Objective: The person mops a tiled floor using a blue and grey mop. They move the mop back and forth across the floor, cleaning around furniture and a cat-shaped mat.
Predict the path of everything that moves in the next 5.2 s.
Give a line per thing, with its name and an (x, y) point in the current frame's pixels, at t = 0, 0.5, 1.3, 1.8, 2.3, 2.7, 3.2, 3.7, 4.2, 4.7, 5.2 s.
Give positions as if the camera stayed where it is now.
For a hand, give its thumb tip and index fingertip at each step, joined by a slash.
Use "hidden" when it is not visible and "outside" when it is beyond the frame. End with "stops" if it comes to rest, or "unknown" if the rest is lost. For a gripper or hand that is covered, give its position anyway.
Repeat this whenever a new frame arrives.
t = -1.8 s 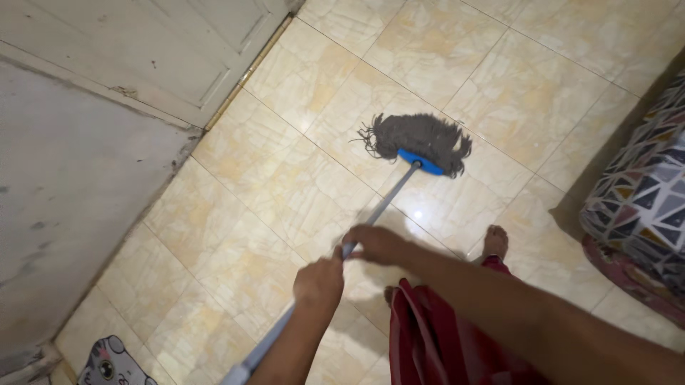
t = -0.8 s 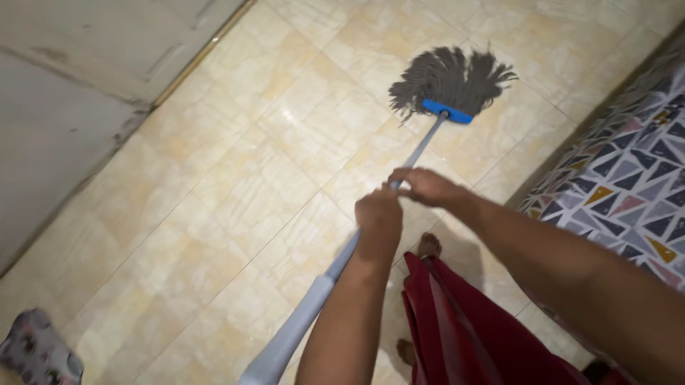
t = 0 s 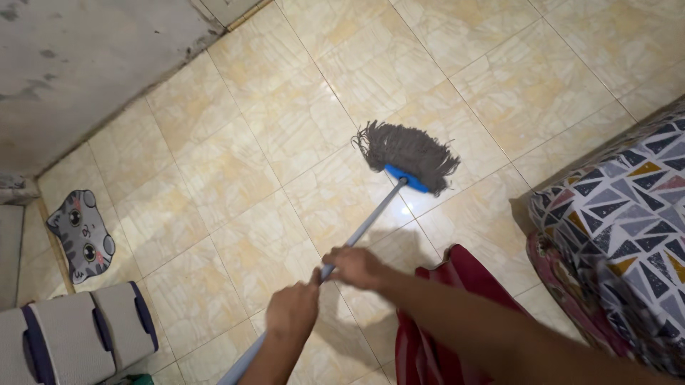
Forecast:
blue and grey string mop: (405, 181) (499, 129) (369, 209) (291, 223) (308, 146) (305, 175) (210, 315) (205, 250) (226, 197) (162, 293) (181, 251)
left hand: (308, 290)/(311, 272) (437, 203)/(435, 188) (290, 325)/(293, 304) (244, 359)/(247, 336) (295, 227)/(292, 219) (259, 275)/(261, 269) outside (195, 339)/(202, 336) (217, 262)/(223, 257) outside/(112, 384) (147, 341)/(151, 317)
right hand: (322, 280)/(324, 264) (439, 193)/(439, 184) (309, 307)/(306, 295) (265, 331)/(263, 322) (300, 219)/(293, 213) (298, 252)/(287, 244) outside (227, 311)/(213, 308) (231, 252)/(227, 243) (137, 377)/(139, 368) (184, 315)/(177, 309)

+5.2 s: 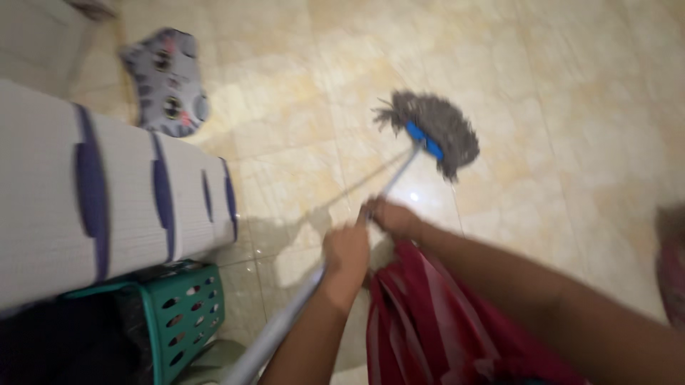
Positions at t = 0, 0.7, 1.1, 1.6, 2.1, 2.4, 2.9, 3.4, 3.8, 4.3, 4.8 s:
blue and grey string mop: (421, 143) (346, 171) (271, 209) (272, 151) (261, 198) (268, 118) (284, 108) (267, 223) (270, 172) (277, 168) (285, 140)
left hand: (358, 234)/(361, 208) (249, 275)/(257, 252) (184, 362)/(188, 334) (244, 262)/(244, 248) (213, 355)/(209, 325) (243, 236)/(243, 231) (258, 223)/(256, 209) outside/(207, 358) (249, 299)/(242, 281) (242, 310)/(237, 305) (252, 280)/(250, 275)
right hand: (373, 220)/(364, 211) (273, 255)/(270, 242) (214, 327)/(210, 314) (272, 240)/(260, 230) (244, 320)/(227, 309) (267, 218)/(250, 206) (280, 206)/(269, 197) (244, 345)/(236, 334) (265, 270)/(253, 259) (264, 280)/(254, 272) (273, 252)/(266, 245)

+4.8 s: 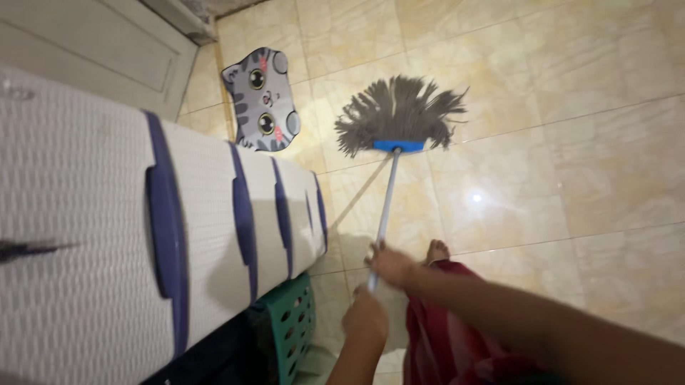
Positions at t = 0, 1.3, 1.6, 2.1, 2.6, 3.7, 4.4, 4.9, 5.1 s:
blue and grey string mop: (397, 150) (365, 238) (373, 264) (413, 267) (459, 267) (388, 216) (395, 170) (389, 155) (450, 147)
left hand: (370, 300)/(363, 293) (376, 367)/(368, 343) (406, 382)/(404, 378) (468, 359)/(460, 356) (536, 338)/(534, 333) (518, 218)/(497, 204) (552, 158)/(535, 148) (525, 168)/(509, 153) (638, 140)/(611, 133)
right hand: (377, 267)/(368, 259) (381, 322)/(367, 315) (401, 357)/(387, 350) (465, 351)/(436, 334) (511, 326)/(499, 335) (561, 229)/(534, 211) (615, 171)/(581, 149) (577, 180)/(548, 161) outside/(660, 127)

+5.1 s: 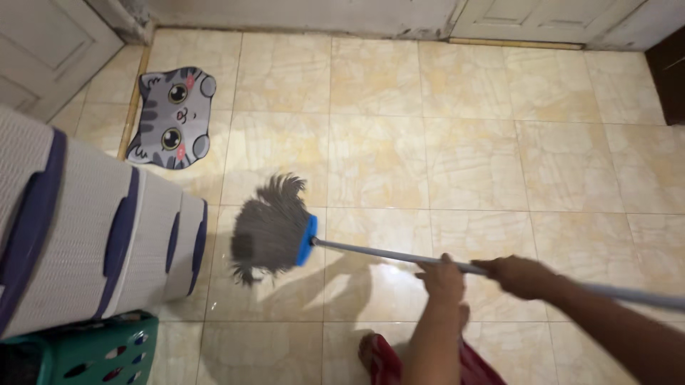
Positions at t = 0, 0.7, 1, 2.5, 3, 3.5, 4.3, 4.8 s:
blue and grey string mop: (311, 241) (295, 234) (335, 219) (295, 235) (292, 312) (292, 382) (264, 348) (334, 360)
left hand: (454, 266)/(438, 255) (392, 222)/(371, 218) (460, 200)/(441, 201) (392, 220)/(384, 220) (399, 314)/(377, 312) outside outside outside
right hand: (492, 277)/(463, 259) (411, 218)/(394, 217) (490, 193)/(465, 187) (406, 225)/(397, 223) (413, 318)/(390, 318) outside outside outside

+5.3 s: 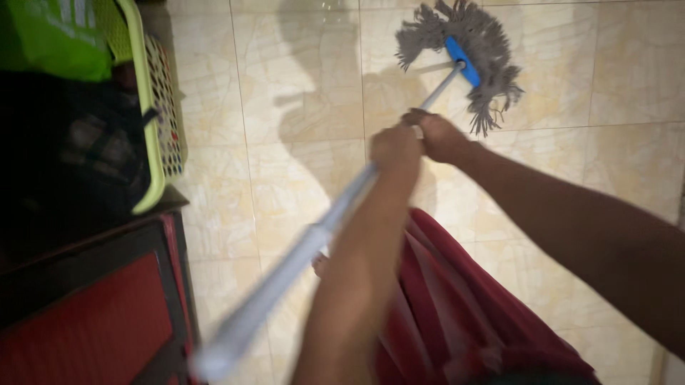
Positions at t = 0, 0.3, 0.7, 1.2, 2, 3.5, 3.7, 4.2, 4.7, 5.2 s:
blue and grey string mop: (461, 64) outside outside outside (550, 30) outside outside outside outside outside
left hand: (408, 139)/(406, 142) (353, 99)/(360, 78) (374, 35)/(370, 41) (367, 92)/(363, 75) (471, 110)/(459, 92) (617, 225)/(610, 222) (609, 236)/(615, 225) (611, 217)/(609, 208) (634, 266)/(628, 251) (597, 247)/(608, 235)
right hand: (409, 144)/(403, 122) (362, 93)/(356, 77) (385, 39)/(379, 19) (367, 98)/(363, 76) (466, 100)/(465, 80) (615, 227)/(624, 215) (596, 227)/(610, 216) (600, 216)/(605, 209) (629, 258)/(637, 249) (594, 244)/(606, 236)

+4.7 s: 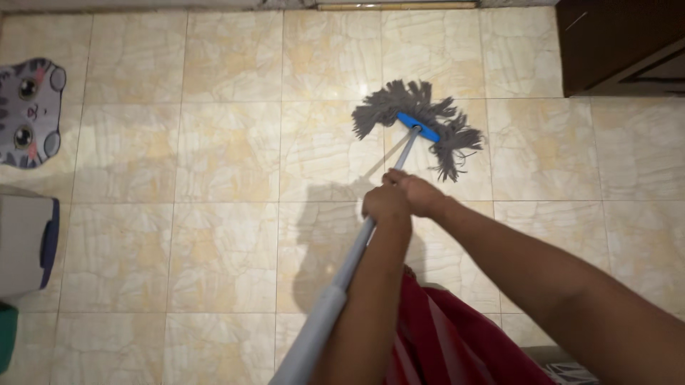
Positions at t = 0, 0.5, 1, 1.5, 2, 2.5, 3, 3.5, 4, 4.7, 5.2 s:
blue and grey string mop: (416, 128) (409, 160) (451, 125) (414, 206) (447, 161) (552, 74) (570, 64) (537, 166) (604, 126) outside outside
left hand: (396, 195)/(385, 188) (341, 261)/(340, 235) (412, 212)/(400, 191) (343, 302)/(340, 283) (398, 257)/(390, 245) (505, 162)/(490, 154) (524, 172)/(507, 164) (477, 289)/(463, 264) (535, 245)/(519, 228) outside (671, 217)/(641, 197)
right hand: (388, 195)/(384, 180) (347, 249)/(345, 231) (409, 201)/(403, 186) (348, 290)/(346, 280) (397, 246)/(393, 227) (490, 156)/(483, 147) (511, 151)/(504, 149) (479, 269)/(470, 257) (537, 230)/(525, 222) (672, 118)/(652, 112) (633, 200)/(613, 191)

